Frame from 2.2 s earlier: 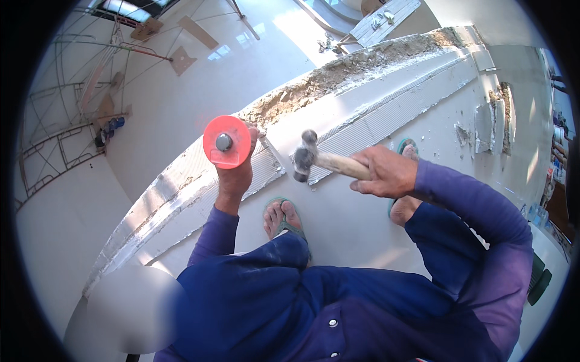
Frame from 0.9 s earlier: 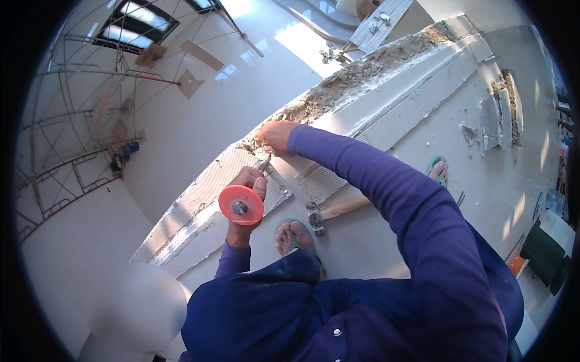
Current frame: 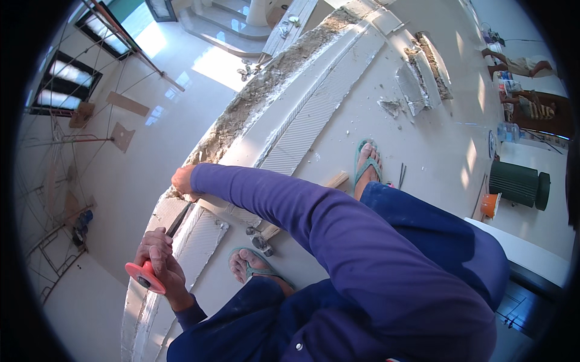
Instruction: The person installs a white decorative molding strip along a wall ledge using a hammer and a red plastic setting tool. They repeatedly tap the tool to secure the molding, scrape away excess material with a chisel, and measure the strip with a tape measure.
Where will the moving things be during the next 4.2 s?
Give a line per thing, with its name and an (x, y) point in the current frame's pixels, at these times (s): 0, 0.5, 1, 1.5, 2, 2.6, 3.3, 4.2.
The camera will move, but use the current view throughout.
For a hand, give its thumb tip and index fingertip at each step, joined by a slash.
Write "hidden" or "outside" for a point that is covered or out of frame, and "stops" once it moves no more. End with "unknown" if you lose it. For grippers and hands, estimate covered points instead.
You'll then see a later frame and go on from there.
chisel with red hand guard: (159, 252) (139, 252) (158, 163) (176, 165) (194, 168) (193, 160) (202, 155) (196, 159)
wooden-handled hammer: (276, 227) (276, 227) (276, 227) (298, 223) (202, 99) (245, 144) (243, 179) (279, 123)
small chunk of broken mortar: (188, 195) (295, 125) (416, 125) stops
left hand: (156, 249)/(163, 257) (134, 243)/(142, 257) (174, 149)/(163, 168) (193, 170)/(193, 169) (214, 163)/(213, 158) (209, 157)/(209, 155) (216, 156)/(217, 149) (213, 156)/(213, 158)
right hand: (190, 198)/(181, 191) (300, 135)/(292, 125) (325, 168)/(328, 158) (316, 238)/(321, 225) (298, 138)/(293, 133) (325, 120)/(328, 137) (263, 172)/(270, 174) (272, 136)/(278, 145)

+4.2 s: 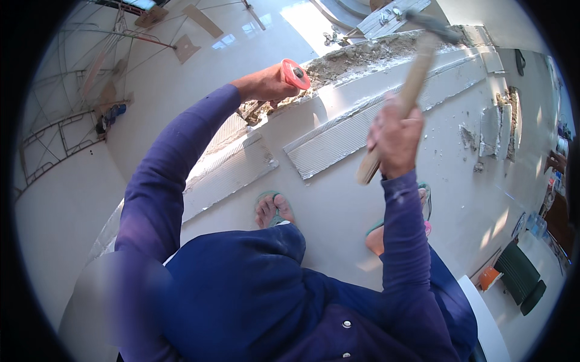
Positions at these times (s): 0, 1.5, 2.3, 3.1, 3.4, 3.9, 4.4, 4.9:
wooden-handled hammer: (410, 91) (360, 193) (357, 185) stops
left hand: (299, 90)/(296, 93) (295, 88)/(295, 85) (269, 90)/(255, 87) (237, 101)/(229, 106) (238, 101)/(230, 107) (237, 101)/(231, 106) (235, 99)/(230, 103) (231, 99)/(230, 99)
right hand: (381, 100)/(380, 112) (371, 199)/(374, 188) (280, 63)/(291, 67) (290, 72)/(294, 69) (292, 70)/(302, 68) (285, 75)/(293, 71) (283, 69)/(289, 69) (282, 66)/(289, 65)

